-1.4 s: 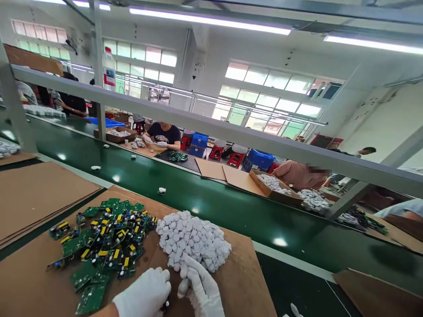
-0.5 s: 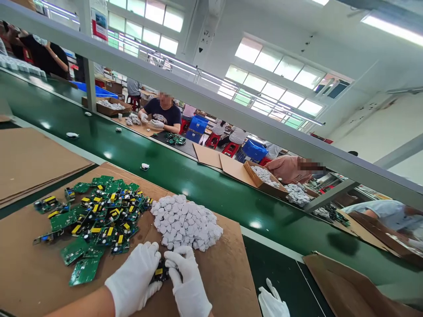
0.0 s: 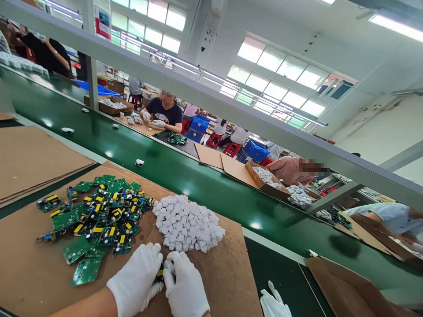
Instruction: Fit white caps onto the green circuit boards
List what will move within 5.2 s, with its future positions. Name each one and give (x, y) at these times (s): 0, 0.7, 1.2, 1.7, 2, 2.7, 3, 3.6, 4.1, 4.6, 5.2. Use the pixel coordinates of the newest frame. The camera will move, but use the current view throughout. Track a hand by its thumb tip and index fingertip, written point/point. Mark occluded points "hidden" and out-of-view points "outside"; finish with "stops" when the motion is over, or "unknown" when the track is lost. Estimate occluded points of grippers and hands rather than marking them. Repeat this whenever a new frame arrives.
green circuit board: (161, 274) (160, 273) (169, 276) (171, 258) (169, 267) (168, 270) (169, 270) (170, 266) (172, 263) (175, 268) (177, 265)
white caps: hidden hidden hidden (179, 260) (177, 262) (173, 267) (172, 265) (175, 266) (174, 256) hidden hidden
left hand: (158, 278)/(159, 254) (157, 278)/(159, 255) (158, 280)/(174, 261) (164, 258)/(181, 243) (164, 264)/(182, 253) (169, 273)/(184, 257) (173, 277)/(181, 252) (169, 274)/(184, 250) (171, 267)/(179, 238) (167, 264)/(182, 251) (171, 263)/(183, 254)
right hand: (162, 264)/(165, 255) (169, 268)/(164, 270) (174, 267)/(169, 256) (184, 256)/(174, 248) (174, 257)/(168, 260) (180, 260)/(176, 267) (174, 257)/(167, 255) (182, 252)/(171, 263) (177, 254)/(169, 246) (181, 255)/(172, 246) (182, 252)/(172, 245)

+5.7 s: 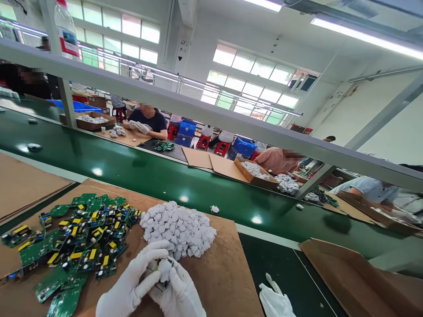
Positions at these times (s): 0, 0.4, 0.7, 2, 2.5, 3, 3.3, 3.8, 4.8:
green circuit board: (161, 275) (161, 271) (161, 269) (158, 280) (161, 285) (165, 279) (157, 273) (160, 280) (168, 272)
white caps: (165, 269) (161, 272) (161, 273) (164, 278) (164, 277) (163, 276) (163, 275) (164, 281) hidden
left hand: (159, 268)/(167, 249) (163, 274)/(169, 258) (163, 274)/(170, 255) (159, 288)/(173, 267) (156, 292)/(172, 276) (161, 295)/(175, 282) (164, 286)/(171, 262) (165, 294)/(176, 269) (152, 270)/(169, 259)
right hand: (168, 257)/(153, 261) (167, 261)/(158, 259) (166, 262)/(155, 269) (163, 263)/(156, 268) (162, 265)/(157, 261) (156, 275)/(156, 279) (167, 262)/(159, 259) (165, 262)/(160, 256) (175, 264)/(161, 251)

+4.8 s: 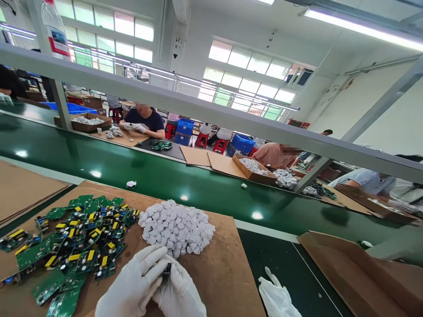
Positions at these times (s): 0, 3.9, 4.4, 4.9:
green circuit board: (166, 269) (120, 181) stops
white caps: hidden (210, 224) (215, 239) (197, 271)
right hand: (173, 261)/(159, 249) (209, 217)/(203, 212) (205, 233)/(208, 229) (197, 247)/(193, 248)

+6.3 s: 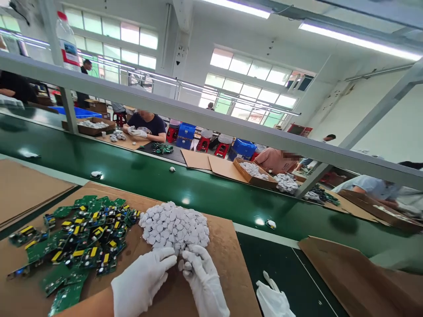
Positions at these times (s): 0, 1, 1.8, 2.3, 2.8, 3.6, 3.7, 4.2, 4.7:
green circuit board: hidden (145, 280) (145, 299) (149, 294) (153, 289) (153, 290) (153, 292) (152, 288) (163, 272)
white caps: (183, 263) (177, 284) (174, 291) (170, 289) (167, 287) hidden hidden hidden hidden
left hand: (159, 271)/(178, 259) (149, 288)/(149, 270) (137, 309)/(146, 276) unknown
right hand: (189, 249)/(185, 241) (190, 259)/(182, 260) (174, 266)/(169, 268) unknown

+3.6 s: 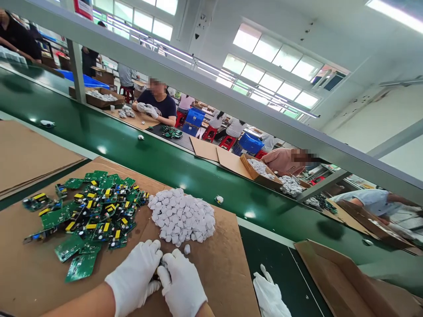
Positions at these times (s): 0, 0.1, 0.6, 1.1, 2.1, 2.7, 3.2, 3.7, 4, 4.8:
green circuit board: (161, 269) (160, 270) (159, 267) (175, 258) (174, 259) (171, 262) (171, 257) (175, 255) (178, 256) (178, 252)
white caps: hidden hidden hidden hidden hidden hidden (176, 257) (177, 249) (178, 248) (181, 246)
left hand: (155, 277)/(159, 252) (155, 278)/(159, 252) (154, 276)/(160, 253) (167, 263)/(183, 247) (166, 252)/(185, 244) (165, 263)/(183, 250) (173, 264)/(182, 245) (170, 256)/(182, 240) (170, 250)/(185, 241) (167, 252)/(181, 235)
right hand: (162, 271)/(161, 270) (161, 277)/(160, 270) (162, 270)/(159, 267) (182, 251)/(173, 241) (174, 254)/(166, 254) (185, 252)/(175, 260) unknown

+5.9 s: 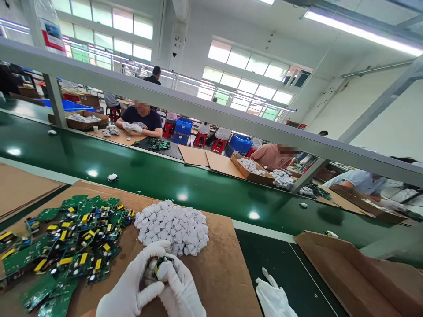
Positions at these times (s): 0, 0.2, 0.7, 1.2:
left hand: (162, 273)/(166, 251) (156, 274)/(168, 260) (153, 276)/(172, 262) (157, 276)/(172, 260)

